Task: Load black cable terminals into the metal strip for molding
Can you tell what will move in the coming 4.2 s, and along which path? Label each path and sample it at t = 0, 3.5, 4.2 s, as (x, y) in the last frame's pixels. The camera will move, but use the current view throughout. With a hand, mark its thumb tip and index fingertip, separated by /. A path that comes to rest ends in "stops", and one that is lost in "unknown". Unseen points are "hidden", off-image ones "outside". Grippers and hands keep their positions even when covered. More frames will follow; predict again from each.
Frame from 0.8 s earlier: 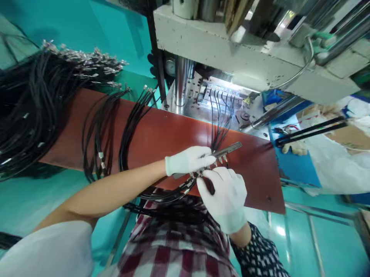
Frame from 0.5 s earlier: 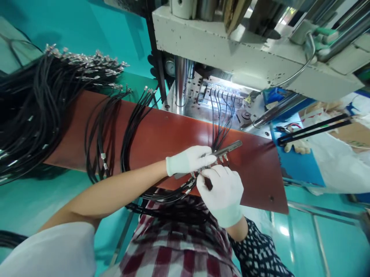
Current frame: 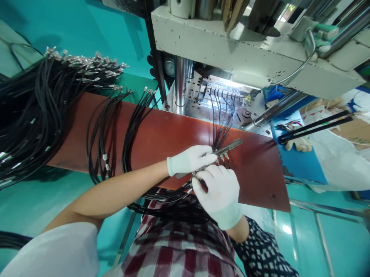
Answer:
slotted metal strip: (213, 156) (223, 149) (223, 149)
black cable bundle with metal terminals: (149, 212) (224, 196) (224, 196)
right hand: (201, 174)/(204, 174) (215, 133)/(214, 131) (222, 118)/(219, 123)

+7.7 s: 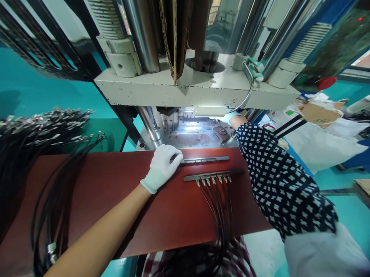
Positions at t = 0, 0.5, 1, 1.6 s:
slotted metal strip: (201, 160) (202, 159) (201, 160) (208, 165)
left hand: (181, 154)/(181, 157) (181, 154)/(181, 157) (180, 153)/(180, 157) (199, 168)/(196, 163)

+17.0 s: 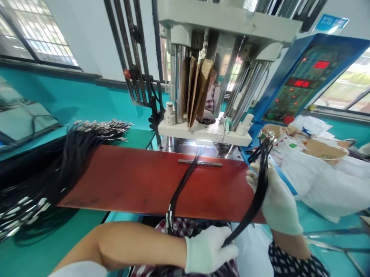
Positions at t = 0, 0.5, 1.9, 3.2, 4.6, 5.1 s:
black cable bundle with metal terminals: (240, 229) (185, 252) (183, 248) (187, 246) (184, 246) (185, 241)
left hand: (238, 260)/(229, 254) (211, 150)/(217, 158) (186, 166)/(190, 159) (194, 166)/(195, 176) (198, 165)/(198, 176) (199, 165)/(198, 176)
right hand: (268, 168)/(258, 164) (208, 189)/(205, 189) (204, 177)/(203, 179) (196, 186)/(199, 193) (201, 187)/(201, 186) (200, 184)/(196, 188)

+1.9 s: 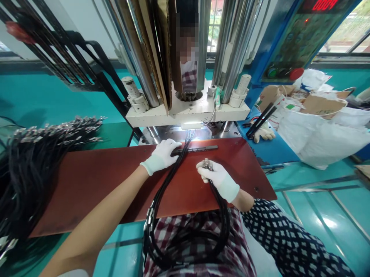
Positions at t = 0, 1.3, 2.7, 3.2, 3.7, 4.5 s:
slotted metal strip: (195, 149) (183, 164) (189, 164) stops
left hand: (177, 155)/(181, 146) (182, 159)/(186, 169) (187, 156)/(190, 168) (188, 156)/(190, 169) (187, 159)/(190, 169) (187, 158)/(187, 170)
right hand: (197, 169)/(198, 168) (189, 182)/(194, 187) (196, 180)/(197, 177) (194, 177)/(192, 180) (185, 177)/(188, 183) (189, 179)/(188, 177)

